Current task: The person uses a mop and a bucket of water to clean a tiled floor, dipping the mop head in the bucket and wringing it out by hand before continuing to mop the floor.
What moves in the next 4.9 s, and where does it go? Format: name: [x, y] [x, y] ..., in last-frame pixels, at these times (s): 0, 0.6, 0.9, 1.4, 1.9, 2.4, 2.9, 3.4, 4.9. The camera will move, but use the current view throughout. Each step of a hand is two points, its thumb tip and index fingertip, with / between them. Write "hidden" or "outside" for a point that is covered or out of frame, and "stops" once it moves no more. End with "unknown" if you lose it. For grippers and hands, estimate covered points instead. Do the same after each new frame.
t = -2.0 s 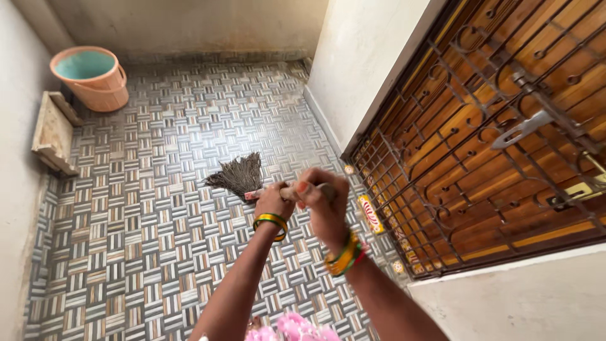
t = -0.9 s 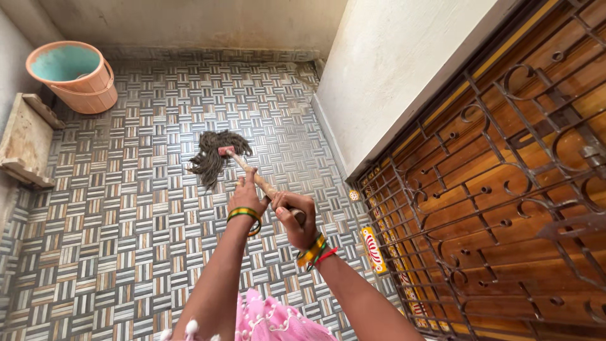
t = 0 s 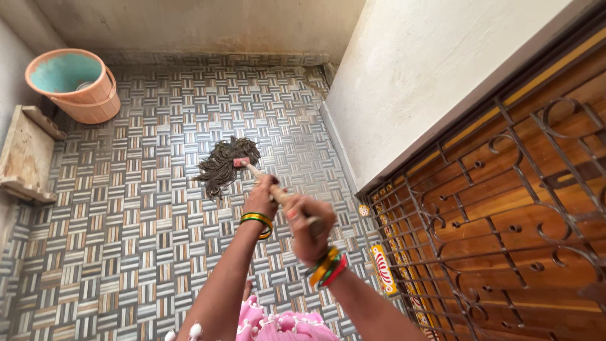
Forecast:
string mop with wooden handle: [251, 169] [238, 124] [243, 134] [255, 142] [260, 111] [265, 137] [279, 142] [289, 120] [302, 125]
left hand: [283, 190]/[276, 184] [247, 186]/[236, 167] [275, 167]/[264, 140] [293, 168]/[286, 174] [264, 183]/[252, 161] [290, 172]/[286, 146] [308, 173]/[299, 172] [286, 187]/[278, 163] [286, 191]/[283, 163]
right hand: [295, 207]/[297, 219] [234, 158]/[237, 163] [269, 146]/[273, 155] [282, 169]/[283, 185] [268, 154]/[270, 158] [272, 161]/[278, 172] [289, 153]/[296, 174] [285, 165]/[288, 169] [286, 177]/[291, 181]

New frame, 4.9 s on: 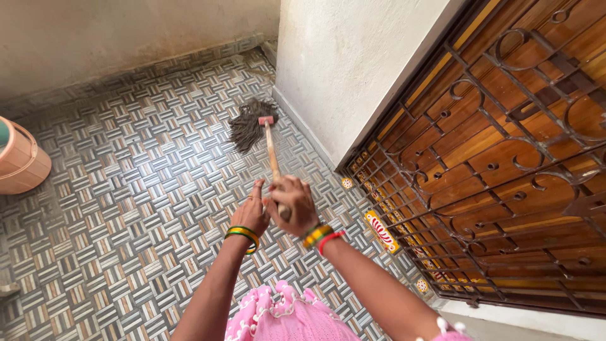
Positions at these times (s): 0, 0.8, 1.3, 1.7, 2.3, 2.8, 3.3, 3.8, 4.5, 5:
string mop with wooden handle: [269, 137] [276, 159] [283, 143] [282, 139] [301, 169] [304, 148] [312, 161] [326, 184] [319, 169] [338, 180]
left hand: [269, 206]/[259, 176] [311, 208]/[304, 189] [285, 207]/[286, 180] [280, 219]/[276, 195] [329, 202]/[320, 189] [306, 216]/[289, 184] [321, 205]/[309, 174] [342, 213]/[338, 205] [320, 227]/[322, 188] [359, 203]/[351, 198]
right hand: [266, 200]/[273, 202] [295, 233]/[298, 233] [287, 210]/[291, 209] [288, 199]/[291, 198] [320, 220]/[327, 219] [313, 204]/[315, 203] [316, 207]/[322, 209] [350, 226]/[356, 235] [333, 238]/[336, 236] [411, 241]/[401, 250]

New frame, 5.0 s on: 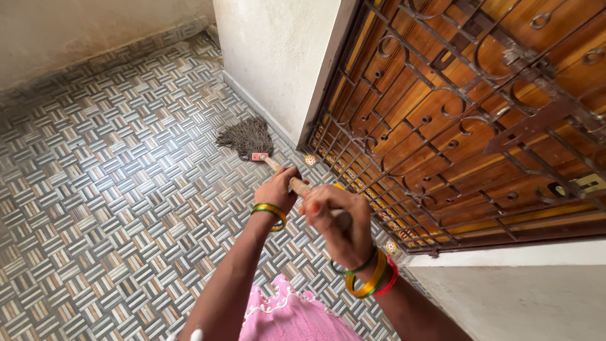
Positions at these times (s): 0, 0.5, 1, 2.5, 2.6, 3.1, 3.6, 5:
string mop with wooden handle: [269, 162] [260, 135] [249, 154] [183, 134] [178, 140] [164, 137] [167, 126] [144, 131]
left hand: [304, 185]/[297, 182] [259, 198]/[246, 172] [296, 198]/[287, 167] [227, 202]/[217, 171] [232, 201]/[222, 167] [229, 194]/[203, 160] [191, 213]/[171, 184] [193, 210]/[175, 185]
right hand: [311, 207]/[313, 218] [305, 176]/[300, 183] [297, 192]/[292, 194] [215, 201]/[219, 197] [226, 196]/[230, 195] [216, 178]/[217, 176] [179, 199]/[181, 193] [190, 187]/[190, 181]

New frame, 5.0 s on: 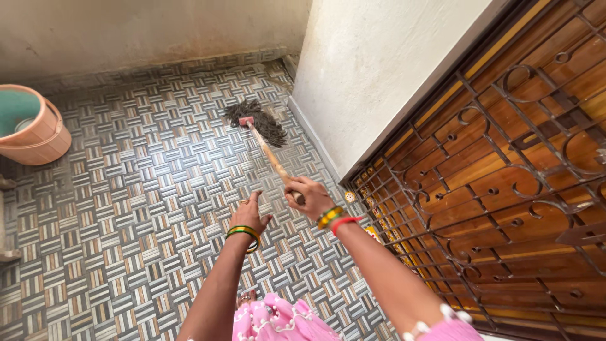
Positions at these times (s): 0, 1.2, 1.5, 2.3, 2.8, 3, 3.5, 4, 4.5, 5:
string mop with wooden handle: [259, 137] [263, 181] [248, 176] [278, 289] [267, 280] [266, 280] [271, 283] [278, 290] [275, 247] [300, 290]
left hand: [271, 217]/[259, 190] [282, 240]/[267, 214] [264, 252]/[246, 225] [332, 298]/[315, 267] [295, 278]/[287, 277] [282, 281]/[268, 254] [312, 303]/[291, 261] [324, 290]/[310, 293] [299, 279]/[292, 259] [318, 296]/[308, 278]
right hand: [287, 196]/[287, 191] [308, 215]/[309, 211] [274, 255]/[272, 248] outside outside [290, 329]/[291, 321] outside outside [296, 311]/[292, 308] outside

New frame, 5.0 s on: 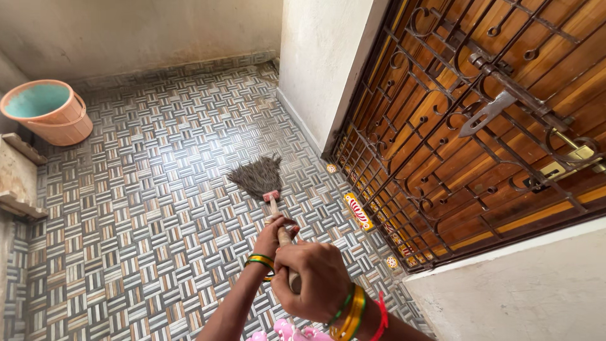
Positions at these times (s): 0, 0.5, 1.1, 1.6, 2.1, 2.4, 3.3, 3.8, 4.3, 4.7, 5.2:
string mop with wooden handle: [274, 205] [280, 192] [288, 178] [303, 199] [306, 172] [312, 173] [338, 180] [337, 176] [355, 199] [362, 174] [329, 146]
left hand: [296, 231]/[287, 216] [294, 231]/[276, 204] [289, 234]/[266, 208] [321, 233]/[316, 217] [305, 239]/[289, 209] [301, 240]/[280, 213] [328, 238]/[317, 209] [326, 241]/[306, 211] [358, 237]/[352, 218] [357, 233]/[347, 207] [319, 226]/[302, 210]
right hand: [281, 266]/[284, 269] [293, 249]/[290, 249] [305, 225]/[303, 227] [327, 255]/[325, 257] [312, 223]/[311, 223] [318, 225]/[316, 225] [341, 244]/[339, 243] [340, 223]/[338, 225] [381, 260]/[378, 260] [383, 250]/[377, 248] [336, 186]/[333, 187]

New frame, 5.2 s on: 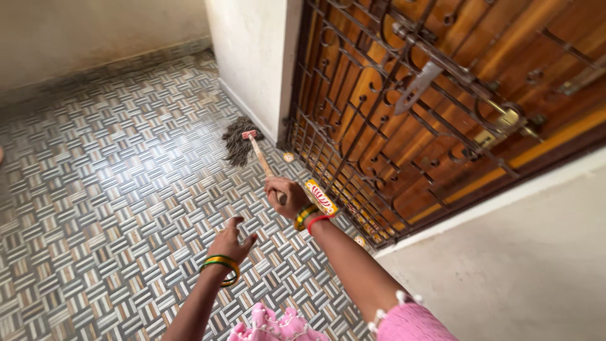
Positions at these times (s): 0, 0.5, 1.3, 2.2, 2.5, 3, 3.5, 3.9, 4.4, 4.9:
string mop with wooden handle: [257, 149] [248, 132] [252, 184] [184, 293] [183, 337] outside outside outside outside outside
left hand: [257, 236]/[241, 220] [245, 251]/[230, 241] [270, 265]/[260, 256] [238, 305]/[213, 280] [242, 324]/[234, 315] outside outside outside outside outside
right hand: [270, 192]/[268, 192] [250, 177]/[252, 175] [270, 235]/[274, 235] outside outside outside outside outside outside outside

